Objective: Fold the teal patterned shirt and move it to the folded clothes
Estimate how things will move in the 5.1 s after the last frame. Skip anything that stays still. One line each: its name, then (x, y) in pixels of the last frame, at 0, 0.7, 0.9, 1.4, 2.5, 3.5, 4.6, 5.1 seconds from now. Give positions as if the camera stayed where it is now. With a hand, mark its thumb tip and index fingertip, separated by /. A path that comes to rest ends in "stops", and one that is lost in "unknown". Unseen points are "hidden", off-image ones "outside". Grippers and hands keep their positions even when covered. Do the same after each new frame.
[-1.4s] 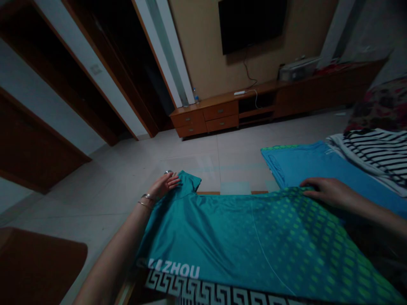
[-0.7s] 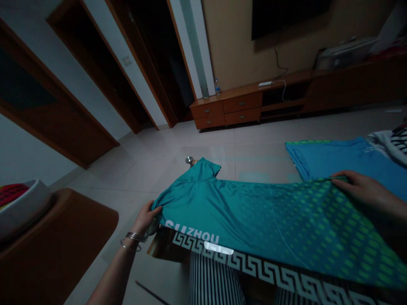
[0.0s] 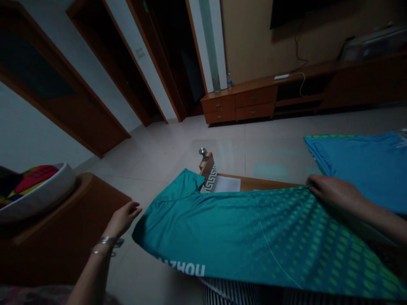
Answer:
teal patterned shirt: (254, 236) (231, 235) (231, 235) (229, 235) (229, 234) (228, 227) stops
left hand: (142, 209)/(140, 207) (184, 175)/(182, 175) (182, 174)/(180, 174) (181, 171)/(179, 173) (181, 172)/(178, 170) (199, 184)/(206, 184) (214, 191)/(214, 190) (207, 190)/(208, 189)
right hand: (311, 188)/(310, 189) (200, 182)/(200, 181) (202, 183)/(201, 181) (205, 174)/(203, 175) (200, 176)/(199, 175) (303, 185)/(297, 180) (269, 188)/(268, 188) (265, 186)/(266, 187)

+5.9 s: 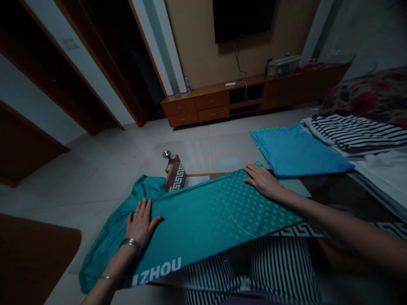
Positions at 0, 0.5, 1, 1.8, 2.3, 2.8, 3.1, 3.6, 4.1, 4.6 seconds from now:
teal patterned shirt: (194, 219) (200, 222) (200, 222) (172, 231) (189, 221) (203, 230) (203, 229) (201, 231) stops
left hand: (157, 215)/(151, 201) (131, 241)/(130, 223) (132, 237)/(127, 223) (129, 241)/(121, 227) (115, 247)/(116, 234) (104, 236)/(107, 226) (104, 233)/(106, 232) (111, 226)/(118, 220) (109, 229)/(116, 223) (110, 228)/(115, 225)
right hand: (245, 180)/(243, 170) (262, 201)/(255, 187) (171, 181)/(171, 178) (134, 180)/(136, 178) (136, 298)/(134, 303) (165, 208)/(157, 209) (167, 205)/(163, 207) (165, 207)/(163, 209) (163, 208)/(162, 212) (162, 226)/(164, 228)

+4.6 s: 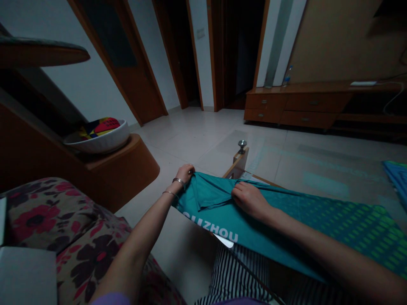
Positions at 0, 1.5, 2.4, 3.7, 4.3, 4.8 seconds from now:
teal patterned shirt: (270, 227) (269, 229) (271, 222) (257, 191) (298, 216) (270, 196)
left hand: (192, 173)/(195, 174) (214, 189)/(215, 177) (201, 174)/(200, 172) outside outside (390, 196)/outside
right hand: (234, 196)/(235, 199) (226, 194)/(222, 184) (340, 203)/(340, 200) (381, 197)/(376, 194) unknown

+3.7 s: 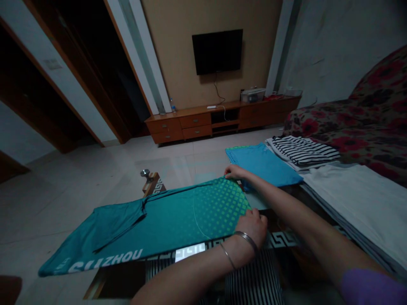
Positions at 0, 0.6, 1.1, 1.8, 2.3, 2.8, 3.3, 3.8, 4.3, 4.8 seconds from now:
teal patterned shirt: (169, 222) (204, 220) (163, 228) (140, 239) (146, 239) (147, 238) (143, 238) (140, 240) (140, 240) (142, 232)
left hand: (262, 223)/(261, 223) (299, 236)/(296, 230) (162, 212)/(174, 211) (37, 269)/(45, 276) (54, 273)/(65, 272) (75, 272)/(71, 272) (53, 279)/(50, 290) (43, 285)/(50, 275) (133, 215)/(135, 203) (118, 208)/(119, 201)

